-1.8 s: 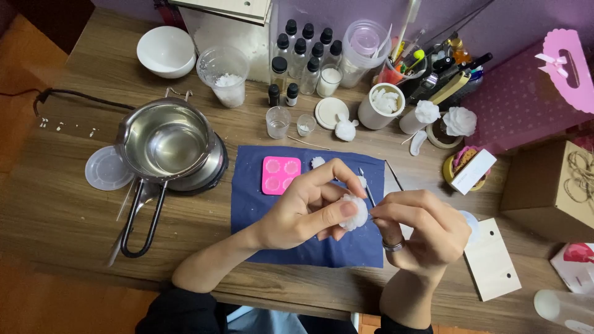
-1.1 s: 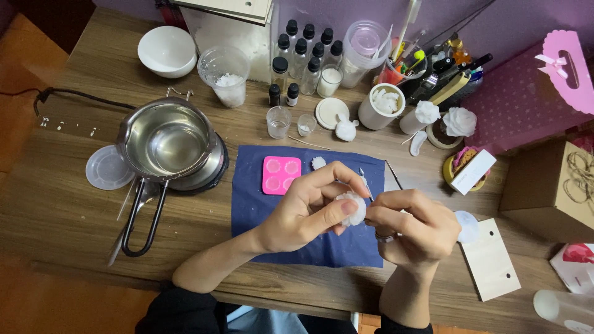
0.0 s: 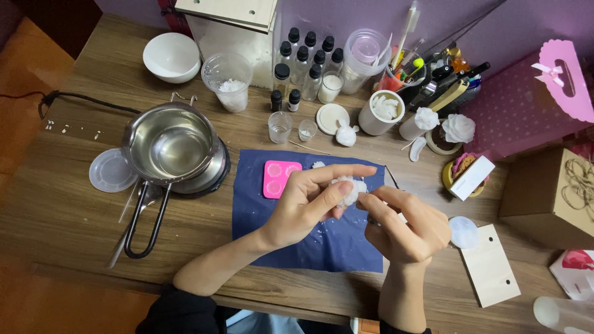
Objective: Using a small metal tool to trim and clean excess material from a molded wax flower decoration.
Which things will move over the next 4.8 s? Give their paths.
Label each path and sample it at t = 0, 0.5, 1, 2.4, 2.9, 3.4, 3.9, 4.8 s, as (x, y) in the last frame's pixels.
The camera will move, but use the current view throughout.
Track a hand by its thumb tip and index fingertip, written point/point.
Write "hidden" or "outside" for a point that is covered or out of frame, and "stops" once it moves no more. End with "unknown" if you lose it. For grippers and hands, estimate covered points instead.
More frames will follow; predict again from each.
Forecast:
white wax flower: (348, 191) (344, 185) (354, 191) (353, 191) (353, 196) (350, 211) (357, 219) (355, 226)
small flat metal blade: hidden hidden (370, 200) (370, 215) (375, 216) (388, 213) (391, 208) (388, 214)
left hand: (349, 184)/(370, 170) (349, 179)/(365, 163) (350, 187)/(378, 169) (348, 188)/(371, 178) (349, 192)/(370, 185) (350, 215)/(354, 207) (355, 217)/(360, 210) (349, 220)/(360, 218)
right hand: (391, 201)/(359, 200) (397, 195)/(361, 194) (405, 196)/(370, 198) (363, 207)/(367, 215) (394, 220)/(375, 213) (380, 237)/(388, 230) (380, 232)/(386, 225) (381, 237)/(381, 228)

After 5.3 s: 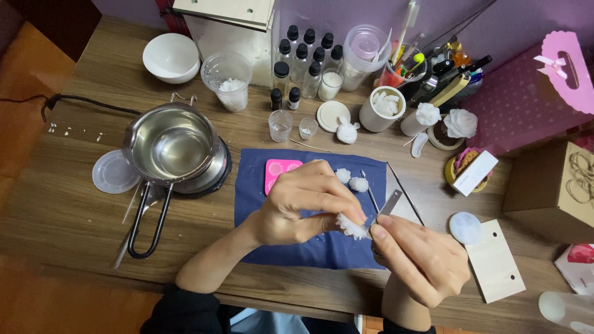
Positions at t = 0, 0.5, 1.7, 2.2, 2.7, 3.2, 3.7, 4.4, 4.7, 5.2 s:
white wax flower: (352, 226) (349, 223) (350, 223) (352, 220) (344, 213) (344, 224) (352, 209) (354, 209) (275, 227) (215, 251)
small flat metal blade: (385, 210) (382, 207) (379, 203) (383, 202) (382, 213) (379, 216) (382, 208) (370, 222) (371, 245) (372, 265)
left hand: (350, 221)/(358, 221) (348, 215)/(356, 217) (348, 223)/(356, 220) (352, 224)/(355, 219) (348, 217)/(347, 216) (348, 230)/(348, 223) (350, 213)/(351, 211) (353, 213)/(354, 209) (283, 230)/(276, 231) (221, 254)/(216, 254)
right hand: (381, 236)/(381, 229) (379, 231)/(375, 224) (374, 234)/(373, 225) (376, 220)/(377, 222) (395, 210)/(381, 220) (383, 215)/(388, 215) (390, 220)/(384, 217) (376, 219)/(375, 219) (391, 228)/(393, 242) (371, 246)/(372, 248)

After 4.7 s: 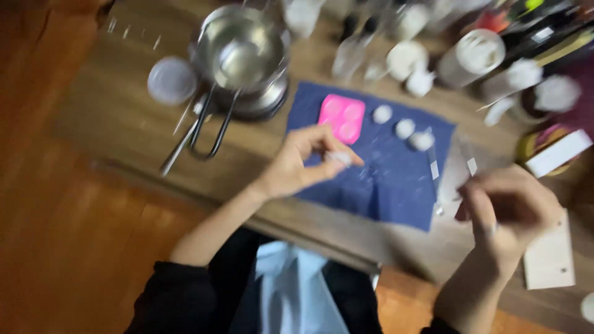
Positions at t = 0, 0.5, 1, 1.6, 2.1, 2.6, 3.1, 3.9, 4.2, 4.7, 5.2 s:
white wax flower: (340, 159) (261, 178) (289, 176) (457, 146) (445, 137) (448, 143) stops
small flat metal blade: (436, 199) (414, 227) hidden hidden (477, 147) (470, 153) (464, 154) (476, 145) (476, 149) stops
left hand: (347, 163)/(339, 163) (267, 182)/(262, 182) (295, 183)/(292, 172) (454, 143)/(463, 130) (446, 128)/(452, 125) (451, 133)/(455, 132) (453, 133)/(453, 132) (451, 133)/(457, 131) (450, 133)/(458, 131) (452, 132)/(470, 118) (455, 136)/(455, 131)
right hand: (470, 184)/(468, 199) (418, 208)/(419, 211) (403, 202)/(404, 199) (519, 176)/(517, 175) (489, 146)/(483, 150) (482, 144)/(482, 151) (486, 147)/(476, 152) (478, 145)/(476, 148) (476, 158)/(474, 150) (480, 158)/(484, 155) (491, 146)/(482, 148)

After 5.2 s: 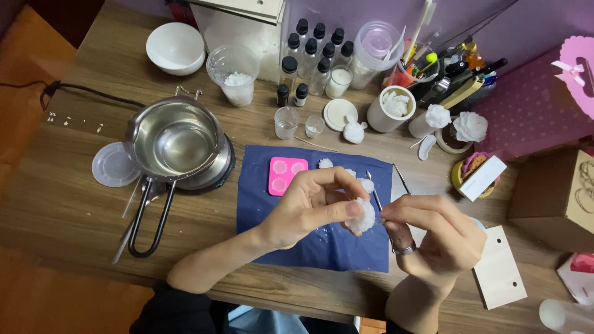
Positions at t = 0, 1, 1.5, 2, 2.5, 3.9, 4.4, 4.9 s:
white wax flower: (361, 215) (365, 221) (365, 222) (363, 221) (360, 211) (353, 202) (363, 205) (361, 203)
small flat metal blade: (385, 218) (393, 209) (397, 209) (400, 208) (401, 205) hidden hidden hidden
left hand: (361, 210)/(363, 202) (362, 217)/(372, 208) (362, 222)/(370, 208) (363, 214)/(368, 209) (358, 207)/(359, 199) (353, 200)/(353, 192) (362, 211)/(363, 189) (362, 205)/(364, 187)
right hand: (393, 213)/(389, 214) (409, 221)/(392, 216) (411, 216)/(387, 219) (411, 218)/(388, 219) (403, 208)/(380, 213) (382, 192)/(357, 206) (388, 194)/(370, 214) (367, 199)/(368, 217)

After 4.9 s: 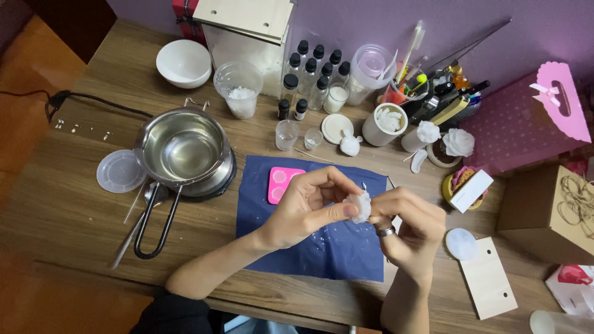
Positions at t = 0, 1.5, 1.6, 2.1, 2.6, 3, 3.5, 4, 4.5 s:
white wax flower: (358, 207) (291, 222) (289, 223) (285, 223) (288, 228) (307, 227) (320, 203) (315, 203) (333, 207)
left hand: (359, 209)/(361, 193) (291, 227)/(288, 229) (289, 227)/(288, 226) (286, 225)/(283, 225) (288, 230)/(284, 232) (307, 230)/(311, 224) (321, 204)/(321, 202) (317, 206)/(316, 201) (335, 207)/(327, 201)
right hand: (365, 203)/(365, 221) (372, 212)/(369, 215) (370, 215)/(368, 217) (376, 213)/(373, 215) (375, 213)/(373, 216) (372, 207)/(371, 213) (349, 190)/(348, 202) (346, 206)/(346, 210) (371, 215)/(374, 214)

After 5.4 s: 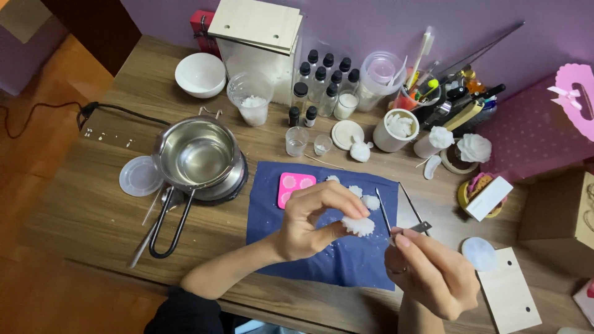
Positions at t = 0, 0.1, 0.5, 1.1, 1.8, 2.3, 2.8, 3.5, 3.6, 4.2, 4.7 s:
white wax flower: (358, 225) (357, 226) (361, 239) (362, 247) (362, 252) (359, 252) (360, 255) (356, 255) (357, 255) (359, 255) (359, 262)
small flat metal blade: (411, 231) (409, 233) (403, 239) (399, 239) (398, 242) (389, 241) (386, 238) (378, 237) (378, 236) (396, 246) (392, 243)
left hand: (359, 228)/(358, 217) (356, 230)/(356, 219) (357, 240)/(359, 230) (359, 245)/(360, 238) (360, 254)/(366, 247) (353, 241)/(363, 240) (356, 250)/(365, 250) (352, 251)/(360, 248) (350, 249)/(361, 247) (353, 252)/(365, 248) (351, 253)/(364, 254)
right hand: (399, 246)/(400, 240) (395, 246)/(395, 243) (386, 253)/(391, 250) (382, 255)/(386, 251) (395, 274)/(385, 259) (393, 273)/(382, 257) (384, 264)/(381, 260) (376, 260)/(377, 254) (375, 260)/(375, 251) (410, 310)/(380, 256) (379, 264)/(381, 260)

